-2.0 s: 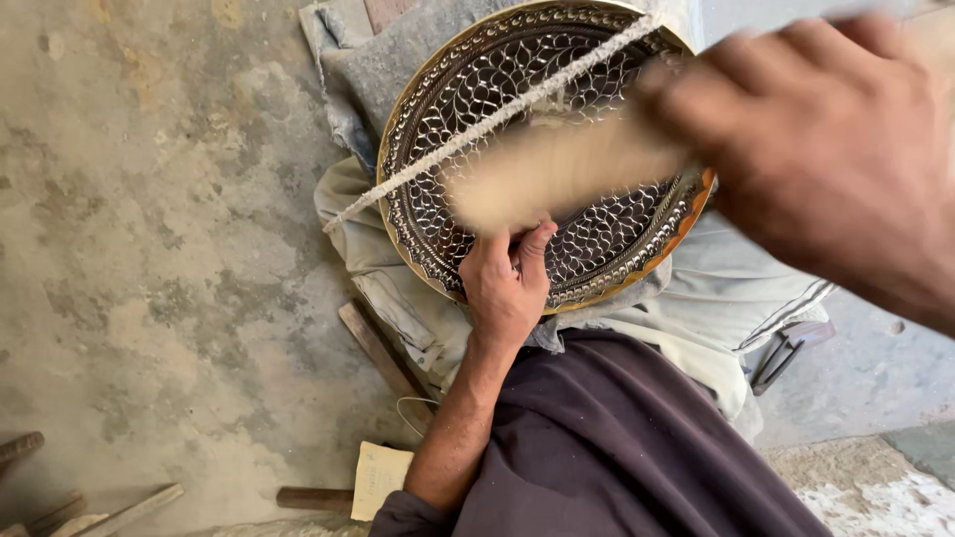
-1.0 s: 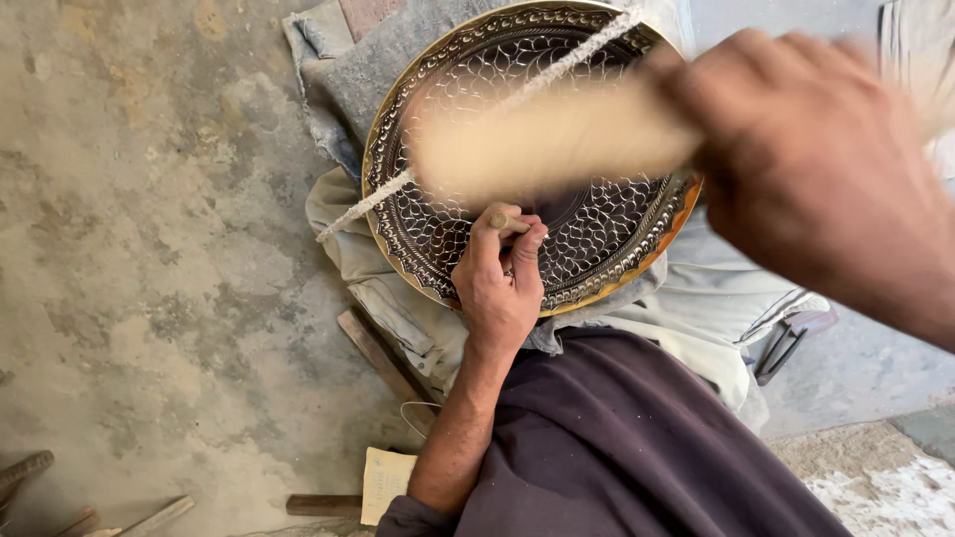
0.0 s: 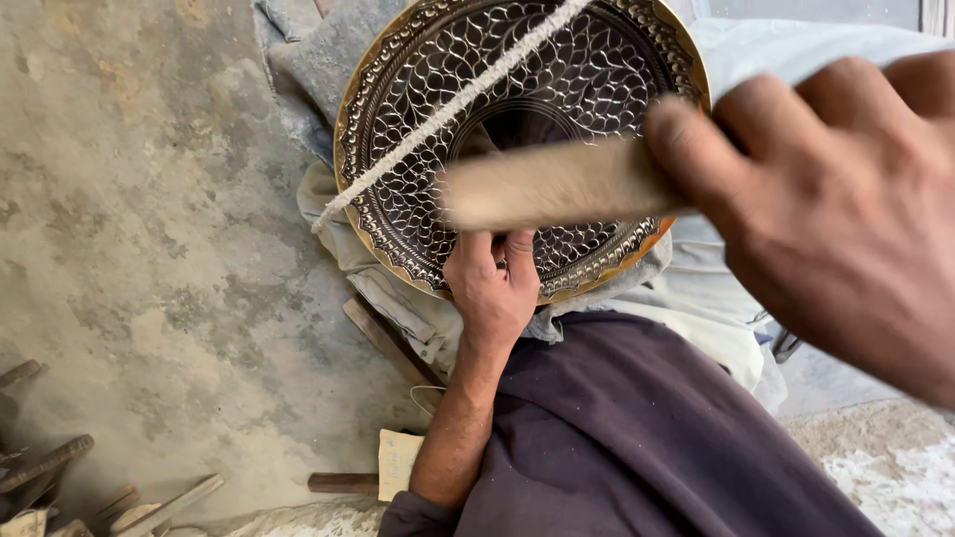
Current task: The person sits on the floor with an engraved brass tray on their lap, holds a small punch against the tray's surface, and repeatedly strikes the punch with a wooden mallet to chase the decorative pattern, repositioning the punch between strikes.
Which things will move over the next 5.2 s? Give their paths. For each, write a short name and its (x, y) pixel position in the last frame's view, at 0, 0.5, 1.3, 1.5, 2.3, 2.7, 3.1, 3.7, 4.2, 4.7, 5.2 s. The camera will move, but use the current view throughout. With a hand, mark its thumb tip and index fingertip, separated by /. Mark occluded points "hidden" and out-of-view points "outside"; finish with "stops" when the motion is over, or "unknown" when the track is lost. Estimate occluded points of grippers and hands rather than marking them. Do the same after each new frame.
wooden stick mallet: (575, 182) (590, 172) (578, 173) (591, 120) (601, 147) (570, 147) (540, 123) (573, 146) (579, 142) (600, 135) (663, 49)
left hand: (529, 220)/(508, 209) (533, 219)/(514, 204) (532, 225)/(508, 214) (536, 225)/(515, 220) (536, 225)/(517, 217) (539, 225)/(518, 215) (539, 223)/(520, 222) (539, 223)/(522, 215) (541, 224)/(521, 214) (539, 222)/(521, 210) (541, 230)/(519, 226)
right hand: (736, 182)/(672, 109) (757, 151)/(692, 99) (726, 140)/(667, 95) (717, 128)/(682, 58) (751, 142)/(701, 71) (706, 127)/(663, 52) (647, 119)/(596, 27) (715, 124)/(650, 48) (705, 122)/(663, 55) (749, 141)/(693, 85) (704, 146)/(680, 47)

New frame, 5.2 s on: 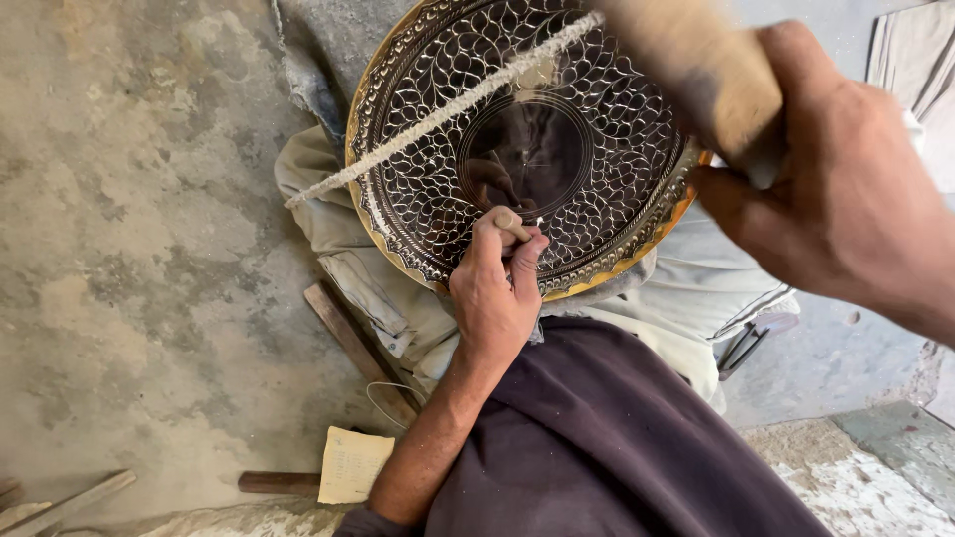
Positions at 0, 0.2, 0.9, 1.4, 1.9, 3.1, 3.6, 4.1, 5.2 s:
wooden stick mallet: (701, 67) (585, 142) (641, 157) (580, 110) (592, 132) (583, 166) (580, 167) (574, 167) (567, 163)
left hand: (542, 233)/(521, 226) (541, 235)/(520, 225) (539, 244)/(513, 228) (533, 237)/(507, 230) (535, 239)/(507, 228) (532, 240)/(506, 238) stops
right hand: (725, 168)/(718, 68) (723, 148)/(681, 71) (766, 140)/(728, 97) (692, 144)/(663, 76) (699, 132)/(661, 55) (658, 125)/(603, 81) (689, 135)/(629, 87) (677, 147)/(630, 101) (681, 136)/(628, 89)

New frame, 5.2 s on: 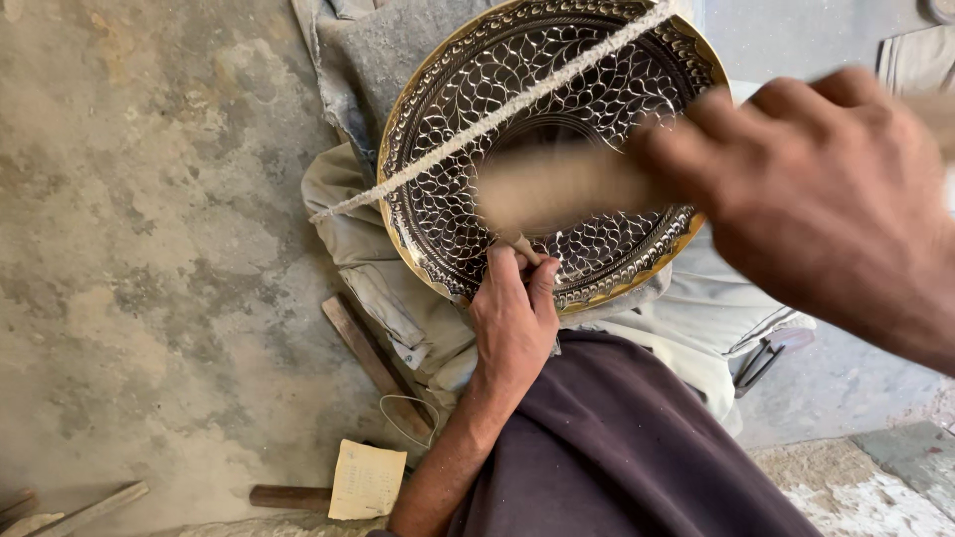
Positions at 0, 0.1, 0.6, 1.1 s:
wooden stick mallet: (589, 179) (582, 180) (591, 208) (620, 229)
right hand: (701, 154)/(649, 109) (703, 159)/(659, 123) (720, 210)/(683, 151) (765, 247)/(711, 169)

